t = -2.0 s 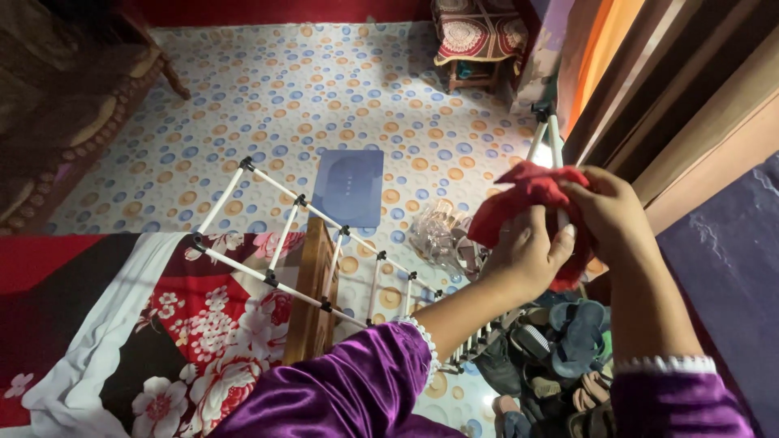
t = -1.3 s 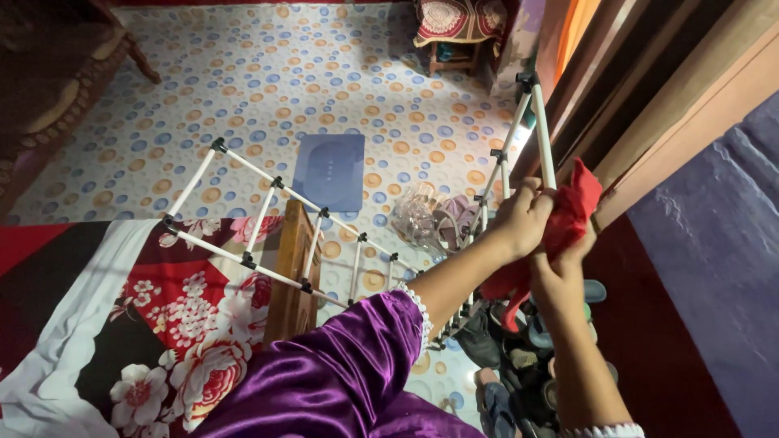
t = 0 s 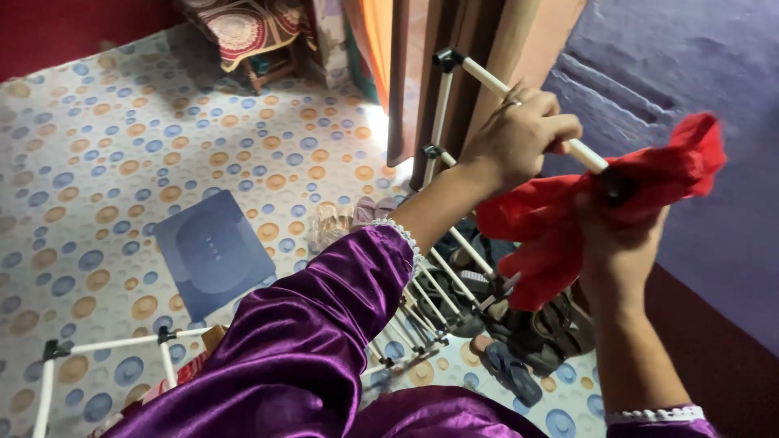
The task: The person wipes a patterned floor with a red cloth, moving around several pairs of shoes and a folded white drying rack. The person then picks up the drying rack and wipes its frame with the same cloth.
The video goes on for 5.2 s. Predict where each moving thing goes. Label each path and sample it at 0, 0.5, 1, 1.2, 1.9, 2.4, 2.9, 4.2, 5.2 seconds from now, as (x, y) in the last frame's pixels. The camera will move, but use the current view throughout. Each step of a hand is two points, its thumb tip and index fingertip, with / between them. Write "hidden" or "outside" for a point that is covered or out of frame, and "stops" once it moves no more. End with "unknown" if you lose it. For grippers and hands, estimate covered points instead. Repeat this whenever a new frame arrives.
red cloth: (572, 213) (610, 230) (569, 250) (560, 256) (624, 287) (652, 320) (707, 292) outside outside
white ladder-like rack frame: (469, 249) (475, 245) (439, 237) (438, 241) (546, 392) outside (656, 430) outside outside
left hand: (561, 137)/(564, 141) (610, 141)/(620, 127) (551, 163)/(556, 150) (545, 175)/(548, 155) (604, 230)/(641, 205) (677, 319)/(683, 296) (711, 248)/(679, 205) outside outside
right hand: (580, 200)/(628, 176) (645, 205)/(678, 187) (579, 239)/(605, 204) (578, 236)/(596, 213) (632, 270)/(650, 238) (669, 257)/(704, 235) outside/(769, 216) outside outside

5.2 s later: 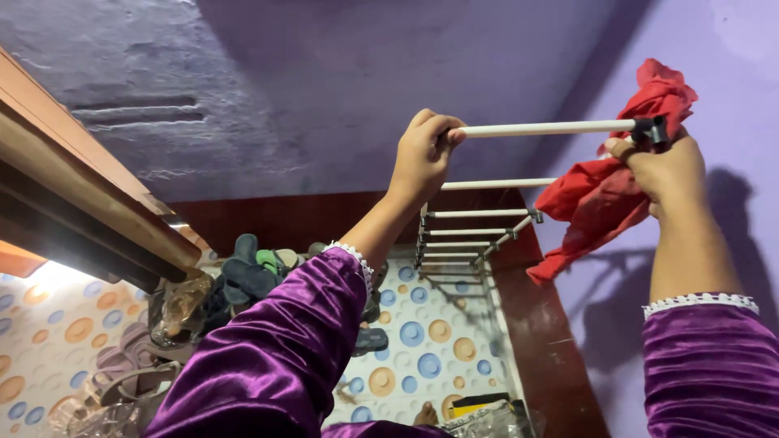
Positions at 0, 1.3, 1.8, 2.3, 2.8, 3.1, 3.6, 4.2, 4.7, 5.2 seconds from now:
red cloth: (609, 189) (612, 115) (593, 116) (587, 118) (578, 129) (552, 141) (449, 177) (316, 237) (188, 317) (68, 402)
white ladder-like rack frame: (477, 213) (523, 154) (510, 146) (511, 136) (505, 146) stops
left hand: (465, 131)/(464, 130) (487, 63)/(463, 66) (475, 61)/(450, 55) (475, 48)/(461, 52) (479, 60)/(464, 51) (458, 103)/(453, 71) (370, 158)/(360, 121) (236, 253)/(206, 222) (93, 352)/(57, 326) outside
right hand: (613, 144)/(630, 132) (622, 97)/(643, 64) (599, 100)/(611, 75) (594, 104)/(603, 78) (587, 110)/(594, 89) (561, 120)/(573, 92) (449, 158)/(453, 127) (306, 220)/(303, 204) (168, 305)/(153, 280) (51, 393)/(38, 367)

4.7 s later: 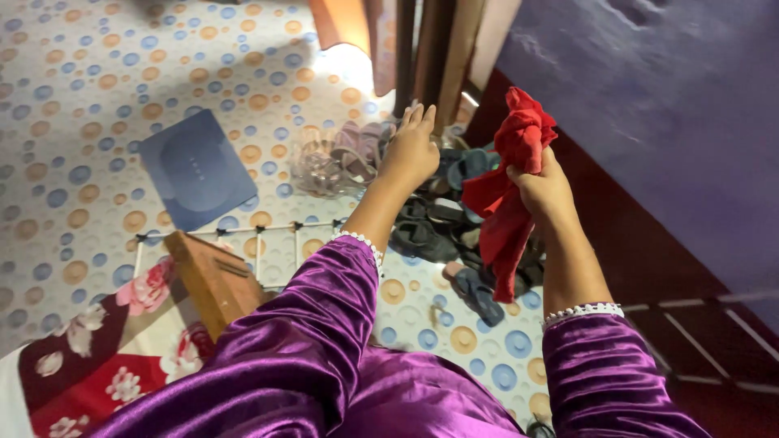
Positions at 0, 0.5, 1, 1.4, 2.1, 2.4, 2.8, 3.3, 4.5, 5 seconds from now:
red cloth: (505, 189) (380, 155) (344, 167) (336, 200) (339, 256) (354, 269) (360, 270) (355, 251) (340, 166) (343, 129)
white ladder-like rack frame: (259, 253) (259, 253) (259, 253) (259, 253) (259, 253) (260, 256) (291, 258) (294, 243) (204, 61) (177, 58)
left hand: (429, 144)/(430, 106) (290, 140)/(288, 115) (278, 178)/(282, 171) (292, 218)/(296, 213) (317, 271)/(318, 274) (316, 283)/(317, 286) (314, 284)/(317, 287) (300, 263)/(302, 267) (203, 73)/(203, 64) (220, 48)/(213, 42)
right hand: (509, 169)/(516, 139) (382, 141)/(387, 117) (342, 159)/(339, 142) (334, 196)/(331, 182) (345, 267)/(340, 254) (346, 282)/(341, 272) (346, 290)/(344, 275) (340, 265)/(341, 257) (338, 166)/(332, 153) (350, 113)/(350, 87)

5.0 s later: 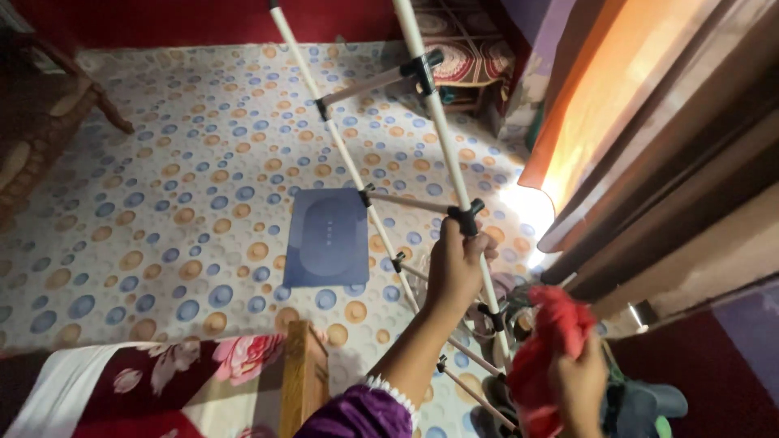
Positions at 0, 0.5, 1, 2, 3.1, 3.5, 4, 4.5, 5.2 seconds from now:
red cloth: (548, 353) (659, 242) (758, 315) outside hidden hidden hidden hidden hidden
white ladder-like rack frame: (414, 203) (517, 223) (590, 242) outside hidden hidden hidden hidden hidden
left hand: (482, 239)/(477, 230) (564, 318)/(574, 298) (627, 381)/(652, 364) unknown
right hand: (567, 343)/(577, 314) (619, 239)/(667, 199) outside outside unknown

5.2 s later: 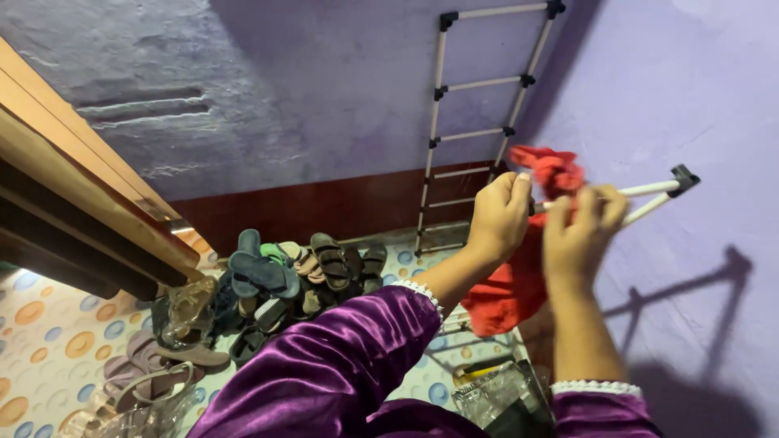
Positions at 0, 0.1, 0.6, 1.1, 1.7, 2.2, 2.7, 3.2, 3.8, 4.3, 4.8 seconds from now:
red cloth: (532, 249) (574, 244) (520, 229) (565, 183) (552, 227) (654, 231) (619, 250) (547, 178) (628, 214) (681, 224) (714, 272)
white ladder-like rack frame: (536, 249) (525, 256) (520, 238) (507, 237) (524, 241) (525, 266) (507, 282) (522, 292) (550, 294) (558, 316) (589, 326)
left hand: (525, 174)/(525, 202) (521, 179)/(523, 206) (516, 166)/(516, 187) (518, 158)/(516, 183) (533, 160)/(527, 183) (521, 160)/(519, 187) (482, 164)/(483, 187) (538, 174)/(536, 180) (540, 189)/(538, 211) (564, 207)/(561, 234) (632, 268)/(622, 258)
right hand: (567, 201)/(575, 202) (632, 199)/(635, 195) (536, 202)/(549, 204) (576, 191)/(593, 186) (579, 212)/(603, 194) (702, 189)/(722, 180) (688, 191)/(695, 187) (552, 197)/(568, 179) (663, 173)/(671, 171) (725, 179)/(723, 176) (761, 210)/(750, 204)

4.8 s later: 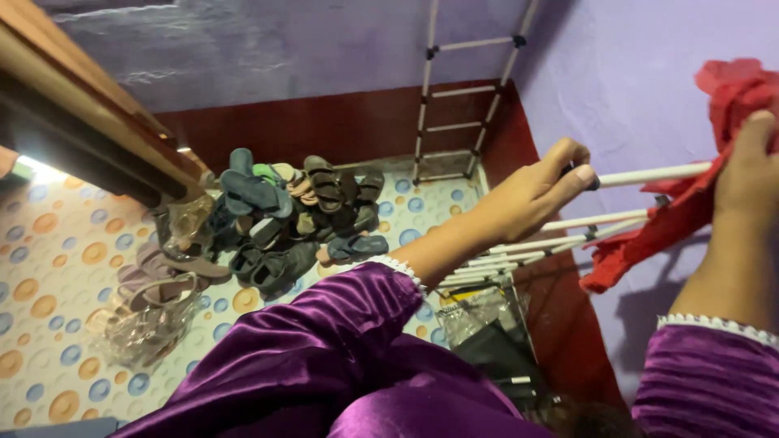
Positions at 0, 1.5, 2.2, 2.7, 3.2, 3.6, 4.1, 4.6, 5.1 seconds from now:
red cloth: (694, 195) (720, 195) (717, 211) (715, 250) (673, 239) (611, 250) (599, 240) (657, 240) (686, 272)
white ladder-like rack frame: (548, 243) (638, 217) (639, 223) (645, 217) (655, 199) (614, 161) (583, 128) (547, 194) (558, 207)
left hand: (588, 174)/(583, 167) (595, 233)/(611, 203) (613, 232)/(635, 187) (612, 236)/(647, 170) (610, 223)/(645, 188) (579, 188)/(621, 161) (570, 127)/(598, 103) (567, 151)/(602, 125) (598, 107)/(632, 84)
right hand: (762, 123)/(753, 118) outside outside outside (778, 179)/outside (695, 207)/(713, 210) (668, 189)/(698, 196) (709, 184)/outside (759, 224)/outside

